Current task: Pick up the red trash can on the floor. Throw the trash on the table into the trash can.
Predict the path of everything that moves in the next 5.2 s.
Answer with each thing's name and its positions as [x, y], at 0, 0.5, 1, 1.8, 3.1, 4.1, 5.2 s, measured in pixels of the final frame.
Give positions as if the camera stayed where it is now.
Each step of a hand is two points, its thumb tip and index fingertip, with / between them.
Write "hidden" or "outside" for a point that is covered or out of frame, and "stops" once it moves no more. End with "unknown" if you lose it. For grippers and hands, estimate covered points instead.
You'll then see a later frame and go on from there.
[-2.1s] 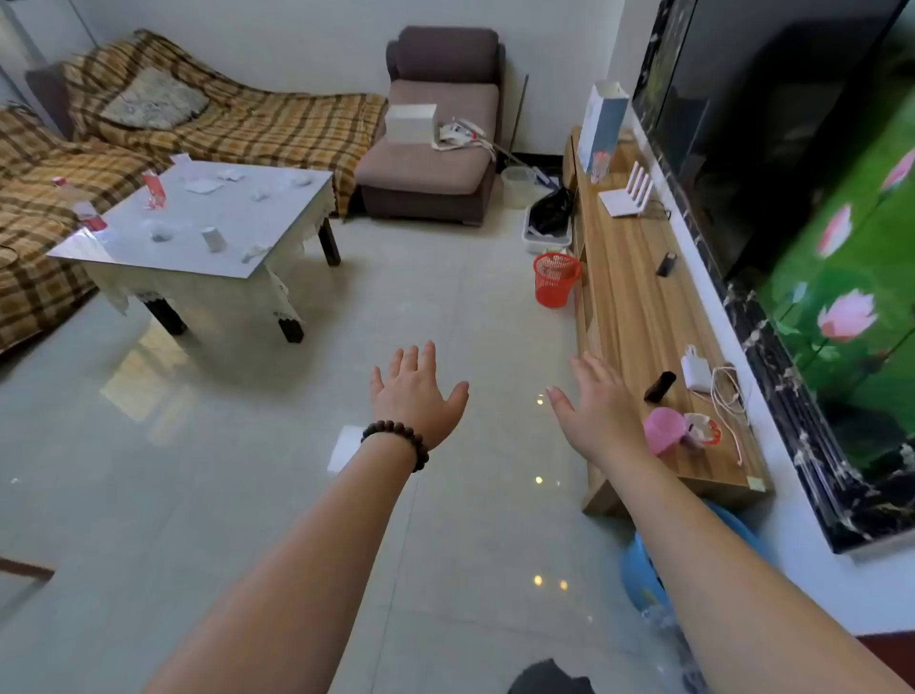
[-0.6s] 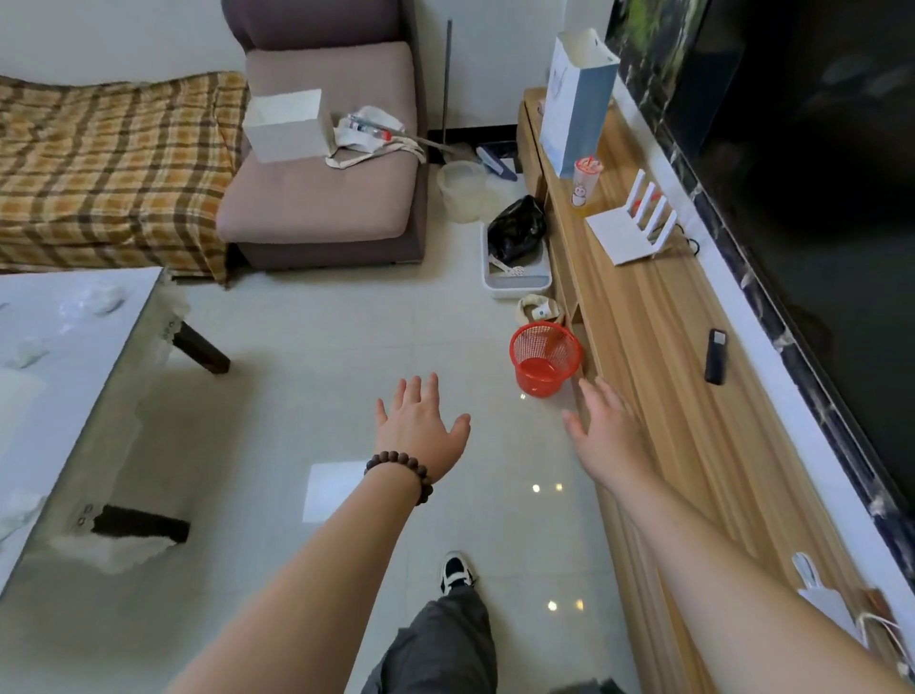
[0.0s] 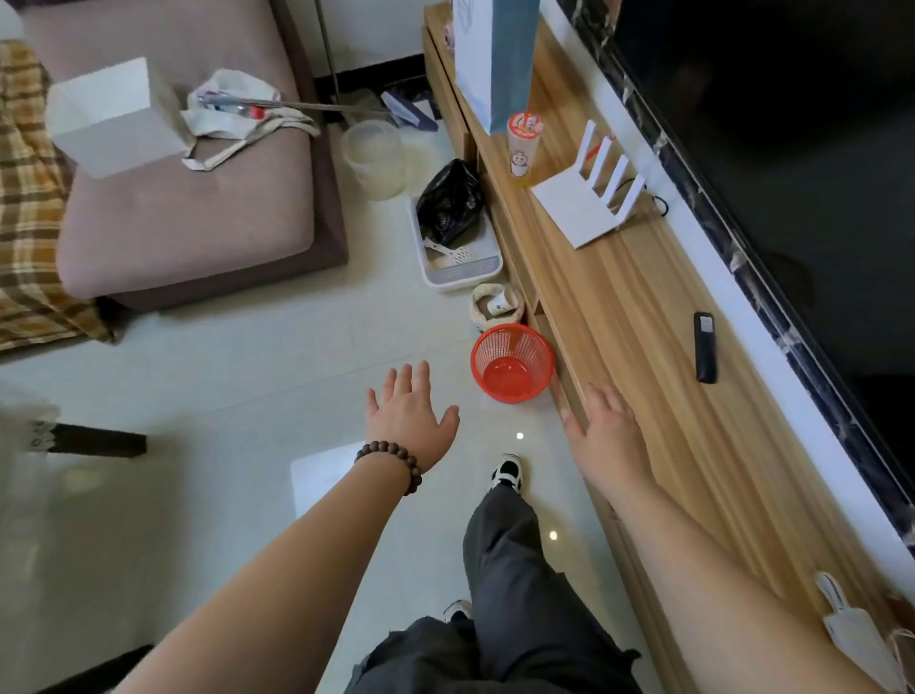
red mesh trash can: [512, 363] [512, 363] [514, 369] [479, 294] [115, 530] outside outside
left hand: [451, 400]/[418, 357] [478, 326]/[454, 300] [489, 356]/[469, 335] [420, 270]/[414, 256] [8, 683]/outside outside outside
right hand: [567, 411]/[588, 379] [536, 351]/[550, 331] [524, 375]/[544, 357] [523, 288]/[529, 260] [114, 433]/[62, 427] outside outside

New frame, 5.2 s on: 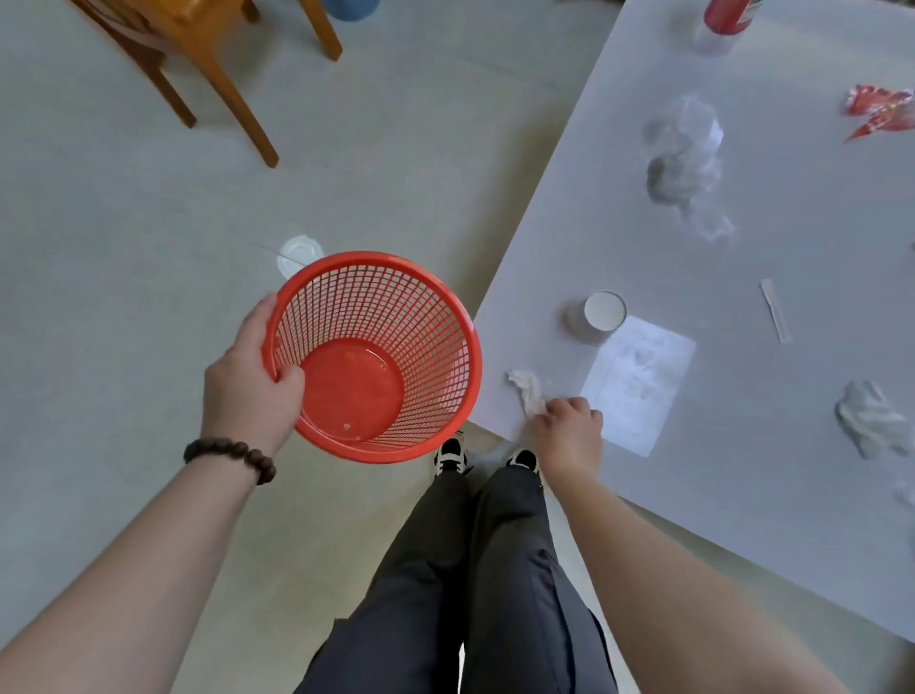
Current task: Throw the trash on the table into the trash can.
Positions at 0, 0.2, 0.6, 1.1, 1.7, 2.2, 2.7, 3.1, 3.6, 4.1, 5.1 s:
red mesh trash can: [372, 358] [391, 347] [440, 307] [429, 289] [441, 278] [570, 319] [777, 422] outside outside outside [785, 374]
small twisted white tissue: [528, 391] [529, 327] [427, 277] [429, 281] [424, 273] [553, 288] outside outside outside hidden hidden
white paper cup: [599, 315] [599, 315] [599, 315] [593, 318] [544, 237] [519, 353] [679, 444] [892, 529] [904, 528] outside [751, 430]
crumpled clear plastic bag: outside outside outside outside outside outside outside outside [902, 513] [886, 428] [696, 362]
crumpled white tissue: [874, 419] [874, 419] [874, 419] [874, 419] [874, 419] [874, 419] [874, 419] [874, 419] [874, 419] [859, 417] [832, 413]
left hand: [285, 366]/[269, 294] [302, 348]/[290, 271] [342, 301]/[335, 209] [332, 282]/[326, 197] [345, 270]/[339, 181] [446, 279]/[469, 157] [672, 364]/[724, 257] [885, 464]/outside [892, 479]/outside outside [708, 383]/[707, 294]
right hand: [547, 415]/[545, 411] [539, 360]/[537, 359] [454, 309]/[462, 276] [583, 320]/[593, 281] [543, 254]/[565, 205] [556, 344]/[593, 266] outside outside outside outside [854, 428]/[840, 410]

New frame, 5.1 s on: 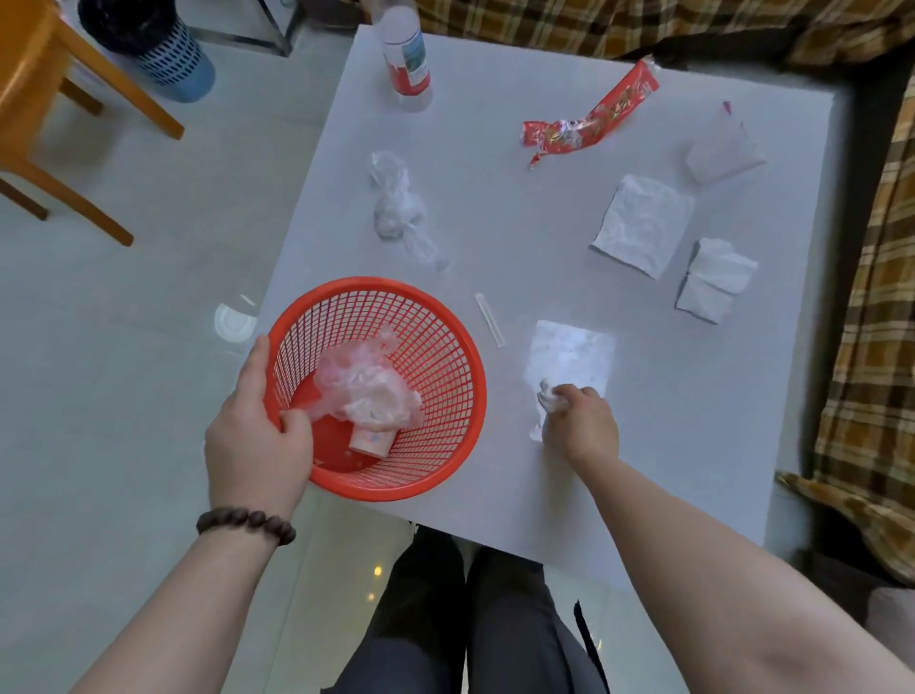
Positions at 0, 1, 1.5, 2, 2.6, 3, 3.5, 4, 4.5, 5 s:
red mesh trash can: [373, 388] [264, 347] [288, 306] [290, 317] [224, 324] [80, 340] outside outside outside outside
crumpled clear plastic bag: [366, 384] [288, 350] [290, 318] [292, 332] [258, 327] [163, 336] outside [85, 135] outside outside
crumpled white tissue: [550, 401] [270, 398] [299, 333] [298, 347] [243, 387] [101, 381] outside outside outside outside
thin white straw wrapper: [489, 319] [484, 309] [482, 304] [463, 286] [193, 376] [29, 397] outside outside outside outside
left hand: [287, 410]/[261, 337] [167, 374]/[128, 293] [209, 339]/[158, 262] [210, 353]/[159, 285] [114, 379]/[48, 295] outside outside outside outside outside
right hand: [557, 411]/[551, 397] [394, 347]/[414, 304] [496, 337]/[492, 321] [477, 298]/[467, 295] [220, 342]/[212, 295] [205, 339]/[234, 253] outside [42, 107]/[50, 45] outside outside/[356, 15]

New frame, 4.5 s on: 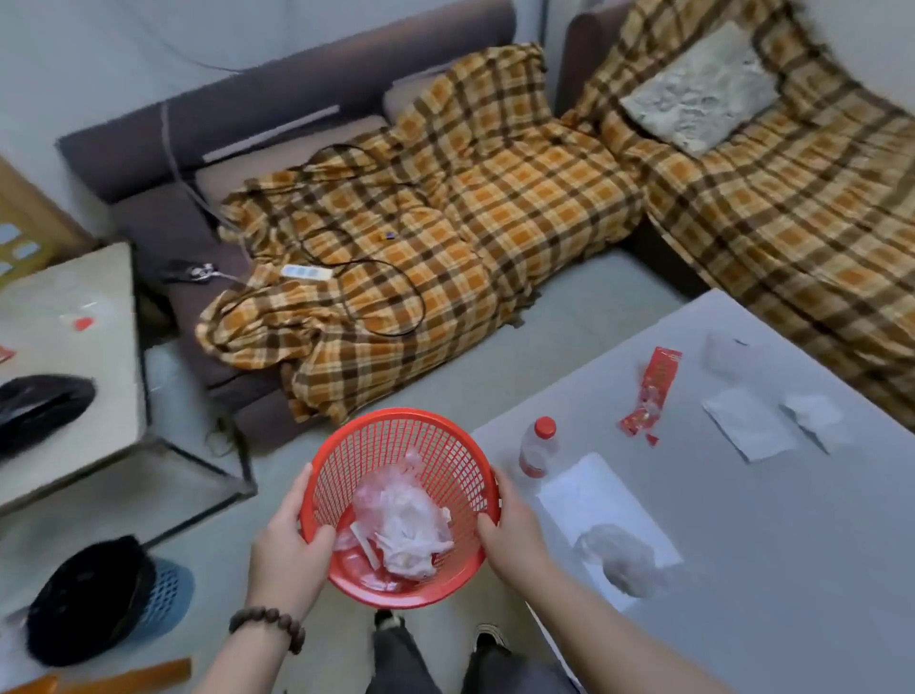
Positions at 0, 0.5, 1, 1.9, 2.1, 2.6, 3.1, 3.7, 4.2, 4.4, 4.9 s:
red mesh trash can: [400, 508] [437, 421] [422, 421] [426, 418] [417, 412] [409, 408] [440, 396] [400, 378] [367, 279] [374, 247] [473, 230]
crumpled clear plastic bag: [392, 505] [433, 415] [428, 417] hidden hidden hidden hidden hidden hidden hidden hidden
crumpled white tissue: [410, 548] [431, 453] [422, 452] hidden hidden hidden hidden hidden hidden hidden hidden
thin white straw wrapper: [365, 545] [402, 436] [400, 430] hidden hidden hidden hidden hidden hidden hidden hidden
knotted clear plastic bag: [623, 560] [623, 560] [624, 561] [408, 421] [401, 419] [390, 416] [409, 426] [379, 412] [346, 300] [351, 264] [448, 245]
plastic water bottle with red cap: [539, 448] [539, 448] [539, 448] [539, 448] [537, 443] [550, 390] [429, 387] [405, 383] [379, 296] [387, 265] [485, 254]
left hand: [325, 528]/[313, 464] [384, 400]/[390, 360] [385, 397]/[393, 362] [374, 404]/[381, 361] [363, 399]/[371, 355] [356, 398]/[362, 353] [374, 382]/[379, 332] [336, 372]/[341, 321] [319, 272]/[327, 234] [331, 235]/[340, 199] [440, 212]/[459, 182]
right hand: [483, 514]/[473, 468] [528, 478]/[544, 473] [605, 562]/[621, 546] [435, 420]/[444, 393] [512, 419]/[534, 393] [542, 374]/[556, 354] [434, 374]/[437, 353] [442, 375]/[485, 339] [413, 308]/[425, 282] [413, 280]/[431, 259] [501, 264]/[523, 253]

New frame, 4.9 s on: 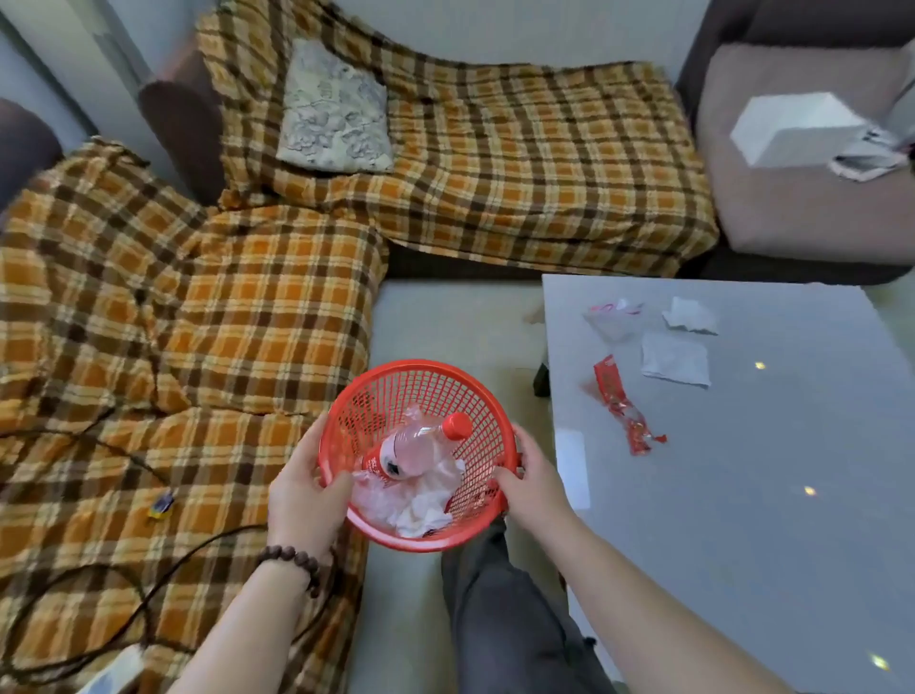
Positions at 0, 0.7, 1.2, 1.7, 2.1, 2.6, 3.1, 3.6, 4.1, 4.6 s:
red mesh trash can: [417, 454] [549, 246] [580, 240] [554, 244] [552, 244] [575, 226] [550, 209] [538, 216] [539, 227] [548, 207]
knotted clear plastic bag: [403, 501] [530, 264] [559, 250] [539, 256] [533, 255] hidden hidden hidden hidden hidden
plastic water bottle with red cap: [415, 446] [538, 264] [568, 262] [547, 263] [543, 264] [577, 247] [545, 231] [531, 235] [532, 246] [539, 227]
red snack wrapper: [623, 405] [623, 405] [623, 405] [615, 397] [618, 373] [568, 209] [540, 209] [530, 217] [531, 228] [534, 208]
clear plastic packet with pink label: [615, 319] [615, 319] [615, 319] [615, 319] [615, 319] [615, 319] [603, 309] [587, 354] [572, 366] [611, 290]
left hand: [348, 475]/[331, 414] [501, 230]/[506, 193] [548, 210]/[557, 186] [524, 209]/[540, 188] [522, 215]/[540, 187] [541, 198]/[558, 173] [523, 181]/[527, 160] [509, 189]/[512, 168] [512, 198]/[514, 177] [519, 181]/[521, 159]
right hand: [494, 459]/[496, 424] [598, 274]/[611, 261] [627, 342]/[650, 348] [617, 402]/[622, 394] [624, 385]/[620, 384] [581, 227]/[577, 228] [617, 245]/[627, 243] [627, 313]/[633, 304] [622, 324]/[621, 316] [663, 236]/[665, 220]

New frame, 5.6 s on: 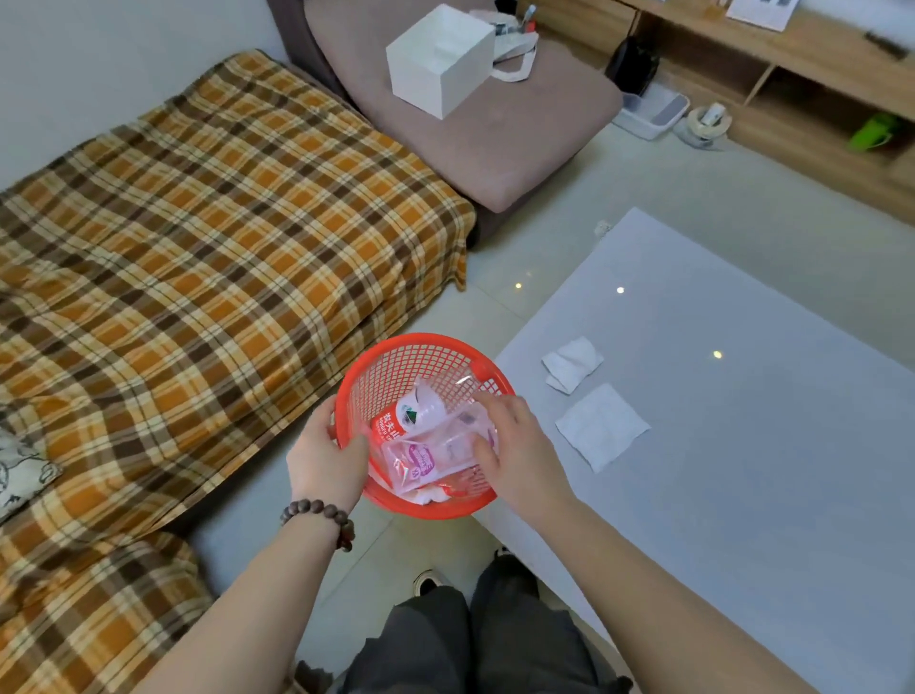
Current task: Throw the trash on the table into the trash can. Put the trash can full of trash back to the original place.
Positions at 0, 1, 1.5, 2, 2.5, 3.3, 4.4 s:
red mesh trash can: [425, 425] [456, 388] [483, 385] [433, 374] [418, 378] [388, 365] [367, 165]
plastic water bottle with red cap: [422, 409] [456, 369] [513, 345] [462, 334] [446, 336] [417, 310] [408, 136]
red snack wrapper: [379, 465] [421, 415] [404, 400] [388, 386] [375, 388] hidden hidden
clear plastic packet with pink label: [439, 448] [472, 404] [527, 379] [476, 370] [463, 372] [433, 354] [410, 189]
flat white paper napkin: [602, 426] [584, 410] [459, 368] [429, 374] [416, 376] [370, 343] [364, 140]
folded white tissue: [572, 363] [572, 363] [572, 363] [572, 356] [540, 371] [377, 399] [361, 196]
left hand: [358, 420]/[352, 390] [406, 388]/[391, 359] [422, 383]/[408, 353] [382, 384]/[368, 352] [372, 386]/[350, 357] [314, 375]/[305, 348] [316, 144]/[326, 120]
right hand: [473, 429]/[475, 392] [597, 413]/[588, 406] [472, 398]/[453, 369] [563, 372]/[564, 354] [560, 370]/[549, 367] [423, 332]/[425, 297] [411, 192]/[432, 174]

